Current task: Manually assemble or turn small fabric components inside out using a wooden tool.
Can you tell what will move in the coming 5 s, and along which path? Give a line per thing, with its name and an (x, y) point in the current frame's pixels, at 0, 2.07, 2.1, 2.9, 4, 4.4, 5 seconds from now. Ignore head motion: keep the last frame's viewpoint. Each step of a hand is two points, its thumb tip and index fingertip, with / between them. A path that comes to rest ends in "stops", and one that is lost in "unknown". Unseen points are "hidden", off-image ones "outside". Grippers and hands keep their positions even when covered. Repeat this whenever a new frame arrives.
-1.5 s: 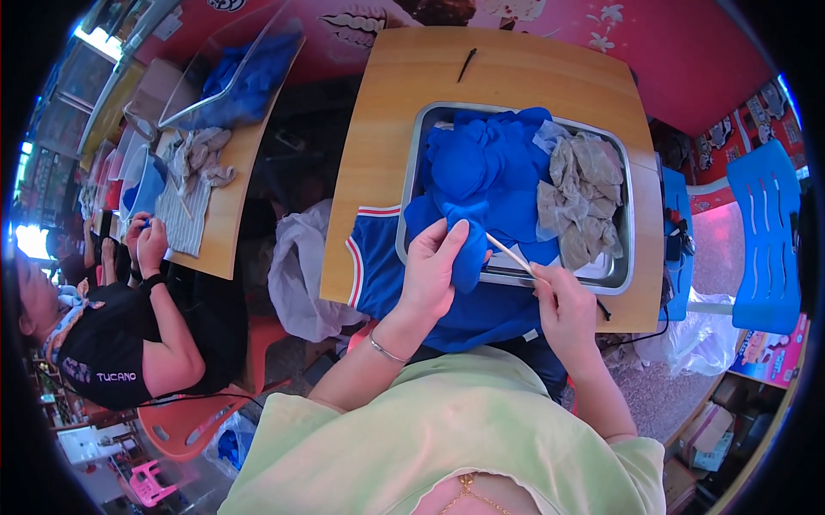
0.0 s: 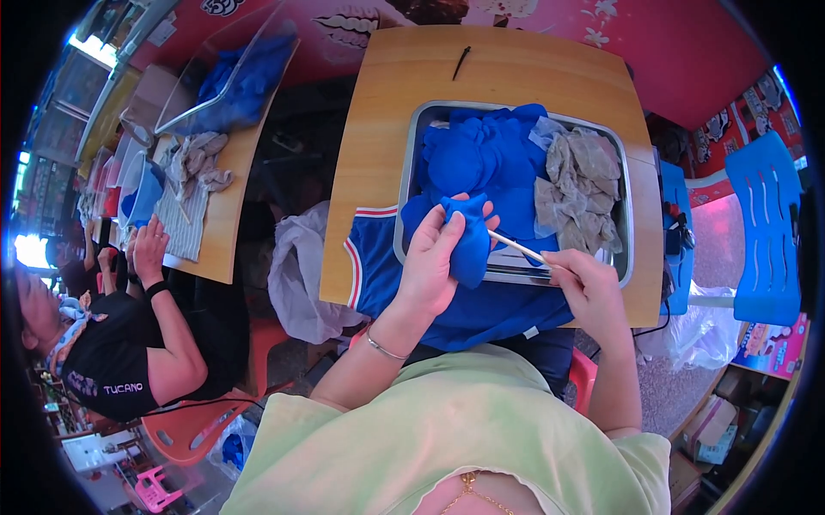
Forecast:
wooden stick: (521, 248) (550, 218) (551, 219) hidden hidden (544, 213) (544, 213)
small blue fabric piece: (468, 239) (467, 220) (469, 220) (497, 224) (467, 230) (461, 288) (454, 299)
left hand: (462, 209)/(472, 194) (448, 199)/(454, 186) (449, 200)/(454, 187) (454, 220)/(470, 209) (461, 237)/(459, 210) (451, 293)/(450, 275) (438, 301)/(447, 293)
right hand: (563, 265)/(555, 251) (487, 239)/(490, 191) (481, 235)/(487, 191) (498, 192)/(509, 187) (480, 241)/(466, 199) (486, 295)/(493, 271) (479, 313)/(471, 297)

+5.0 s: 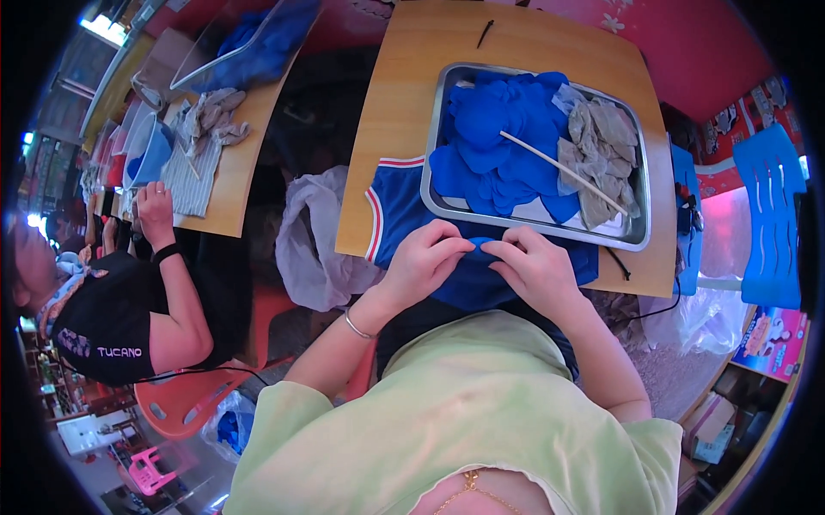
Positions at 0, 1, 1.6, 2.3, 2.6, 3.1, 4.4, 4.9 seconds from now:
small blue fabric piece: (478, 248) (479, 252) (480, 254) (556, 287) (720, 337) (692, 311) hidden hidden
left hand: (460, 252)/(471, 242) (472, 264)/(470, 258) (471, 261)/(470, 254) (487, 261)/(495, 229) (523, 271)/(534, 257) (520, 277)/(525, 265) outside unknown
right hand: (504, 264)/(497, 245) (496, 270)/(505, 258) (497, 265)/(507, 253) (588, 299)/(595, 295) (720, 343)/(722, 346) (706, 304)/(709, 307) (726, 247)/(727, 238) (558, 203)/(557, 189)

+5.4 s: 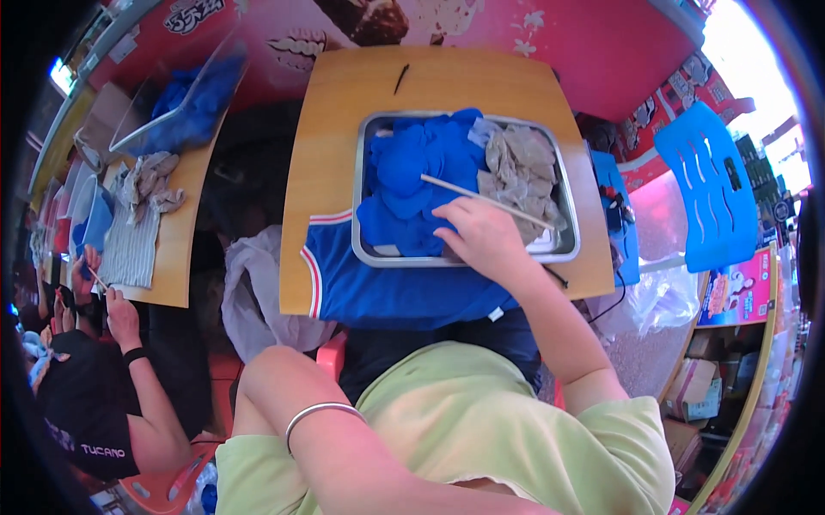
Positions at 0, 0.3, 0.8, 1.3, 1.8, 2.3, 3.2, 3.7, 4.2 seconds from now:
right hand: (444, 237)/(444, 220) (447, 235)/(445, 203) (449, 219)/(448, 209) (459, 217)/(468, 214) (467, 213)/(463, 194) (473, 238)/(478, 233) (476, 229)/(476, 213) (458, 248)/(465, 230) (461, 245)/(469, 239)

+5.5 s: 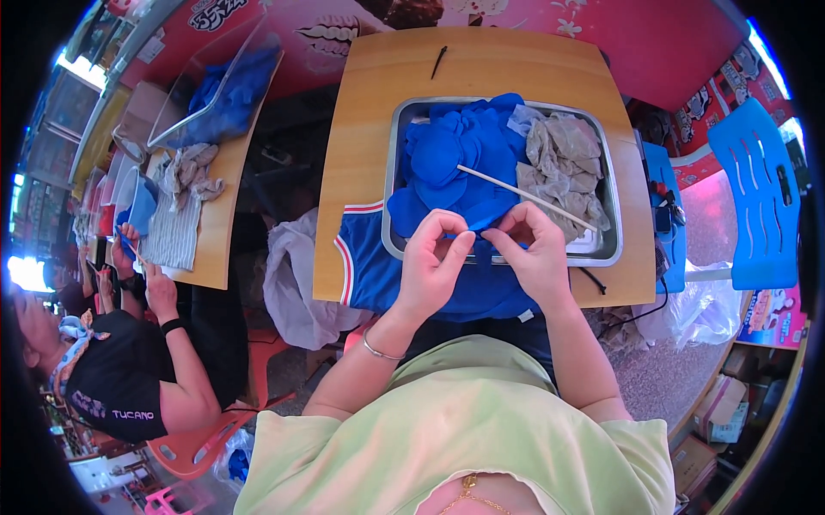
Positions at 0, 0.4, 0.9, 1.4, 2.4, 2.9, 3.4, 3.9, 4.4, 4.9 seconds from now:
small blue fabric piece: (478, 245) (475, 240) (472, 223) (470, 209) (473, 202) (462, 196) (459, 206) (465, 209) (462, 220) (473, 225)
left hand: (477, 234)/(470, 234) (480, 227)/(466, 233) (466, 216)/(471, 210) (469, 211)/(464, 207) (480, 217)/(462, 200) (467, 211)/(470, 205) (460, 209)/(461, 209) (459, 216)/(457, 216) (463, 227)/(454, 229) (475, 231)/(472, 228)
right hand: (492, 232)/(503, 226) (490, 227)/(492, 221) (481, 235)/(483, 221) (479, 216)/(480, 204) (485, 209)/(484, 195) (489, 201)/(488, 190) (481, 218)/(478, 208) (486, 220)/(483, 209) (487, 214)/(483, 206) (494, 207)/(493, 202)

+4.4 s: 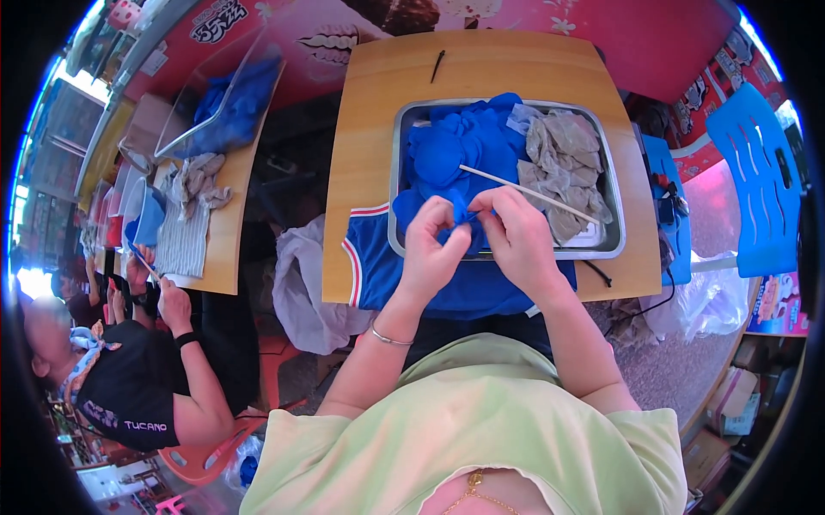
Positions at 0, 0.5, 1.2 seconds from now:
small blue fabric piece: (465, 218) (476, 222) (479, 229)
left hand: (467, 225)/(459, 227) (479, 228)/(476, 225) (474, 224)/(475, 230)

